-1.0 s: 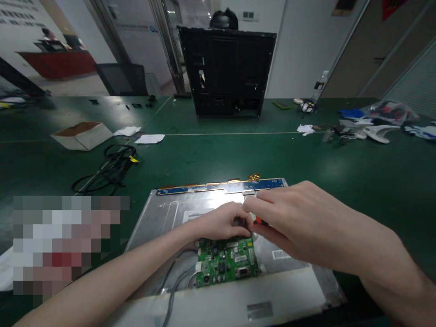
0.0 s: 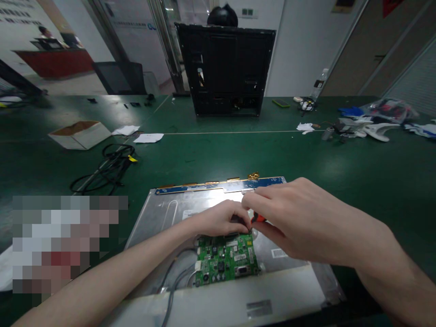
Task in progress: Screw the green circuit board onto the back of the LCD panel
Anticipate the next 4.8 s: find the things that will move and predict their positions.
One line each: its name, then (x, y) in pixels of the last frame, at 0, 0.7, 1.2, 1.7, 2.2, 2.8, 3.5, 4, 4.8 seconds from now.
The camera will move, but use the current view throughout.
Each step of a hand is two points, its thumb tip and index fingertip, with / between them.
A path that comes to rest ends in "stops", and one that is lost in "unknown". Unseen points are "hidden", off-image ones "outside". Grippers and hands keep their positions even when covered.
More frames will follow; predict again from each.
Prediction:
orange and black screwdriver: (259, 218) (264, 211) (264, 212) (286, 202) (327, 227) (368, 286) (362, 319) (353, 290) (287, 239)
left hand: (250, 232)/(250, 233) (252, 233)/(252, 236) (252, 232)/(253, 233) (244, 210)/(247, 213) (210, 218)/(209, 218) (224, 252)/(229, 261) (254, 273)/(261, 283) (246, 297)/(259, 289) (259, 308)/(263, 277)
right hand: (263, 219)/(256, 219) (262, 213)/(264, 214) (263, 214)/(263, 213) (285, 206)/(280, 197) (329, 235)/(323, 216) (376, 289)/(370, 276) (378, 321)/(368, 308) (359, 282)/(360, 270) (281, 225)/(283, 229)

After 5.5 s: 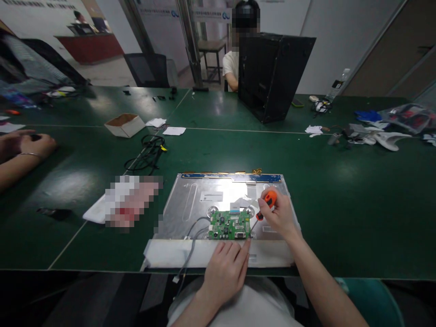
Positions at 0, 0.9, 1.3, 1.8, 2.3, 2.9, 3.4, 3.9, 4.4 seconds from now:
orange and black screwdriver: (264, 210) (267, 215) (268, 221) (267, 225) (263, 228) (264, 228) (265, 231) stops
left hand: (246, 256)/(252, 240) (248, 255)/(251, 240) (249, 255)/(251, 239) (249, 255)/(252, 241) (248, 254)/(248, 248) (249, 255)/(250, 246) (247, 239)/(249, 237) (248, 235)/(253, 237) (246, 235)/(253, 237)
right hand: (258, 199)/(262, 204) (261, 207)/(264, 212) (259, 216)/(263, 219) (257, 220)/(260, 222) (249, 225)/(255, 222) (252, 228)/(254, 223) (255, 231)/(256, 226) (261, 237)/(257, 232) (260, 236)/(262, 234)

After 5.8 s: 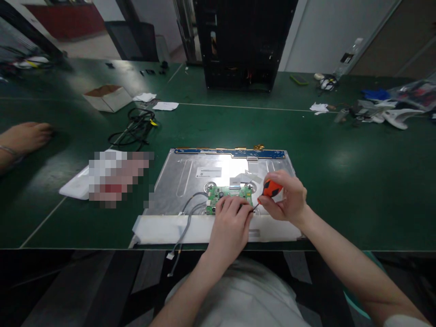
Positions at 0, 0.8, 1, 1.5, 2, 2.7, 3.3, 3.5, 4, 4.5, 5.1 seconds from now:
orange and black screwdriver: (267, 194) (268, 203) (269, 203) (270, 203) (272, 201) (271, 203) (268, 201) (271, 204) (265, 202) (265, 204) (267, 200)
right hand: (261, 198)/(270, 178) (268, 204)/(272, 187) (270, 202)/(269, 186) (264, 206)/(265, 191) (267, 204)/(271, 190) (264, 204)/(268, 189) (267, 203)/(267, 186) (263, 203)/(266, 189) (265, 203)/(263, 186) (266, 207)/(261, 190) (260, 199)/(262, 183)

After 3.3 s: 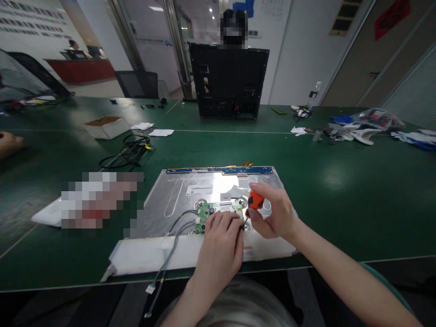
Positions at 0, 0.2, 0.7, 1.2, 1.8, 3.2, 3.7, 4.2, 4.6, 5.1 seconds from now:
right hand: (254, 209)/(248, 188) (250, 209)/(247, 191) (251, 209)/(244, 188) (252, 212)/(243, 191) (247, 206)/(244, 187) (245, 206)/(245, 187) (252, 205)/(246, 184) (244, 209)/(243, 186) (252, 205)/(245, 184) (252, 209)/(245, 186)

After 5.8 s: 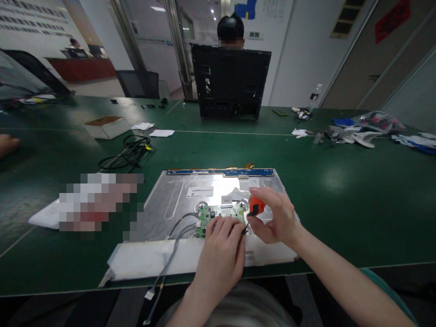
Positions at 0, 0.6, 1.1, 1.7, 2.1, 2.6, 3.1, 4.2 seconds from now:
right hand: (252, 216)/(249, 193) (247, 217)/(254, 194) (253, 213)/(253, 193) (255, 213)/(250, 191) (250, 217)/(248, 197) (252, 212)/(257, 197) (258, 214)/(250, 194) (247, 214)/(250, 197)

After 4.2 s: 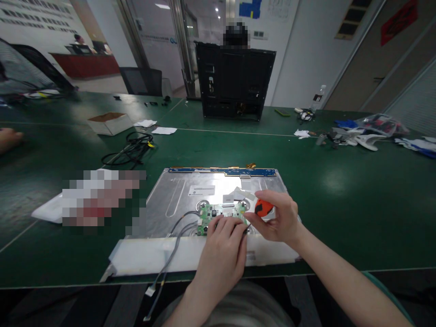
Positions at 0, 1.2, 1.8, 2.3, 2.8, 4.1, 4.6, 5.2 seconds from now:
right hand: (249, 214)/(254, 196) (259, 214)/(254, 196) (259, 218)/(250, 196) (248, 212)/(252, 200) (259, 214)/(248, 193) (242, 212)/(262, 211) (251, 215)/(254, 211) (255, 215)/(253, 210)

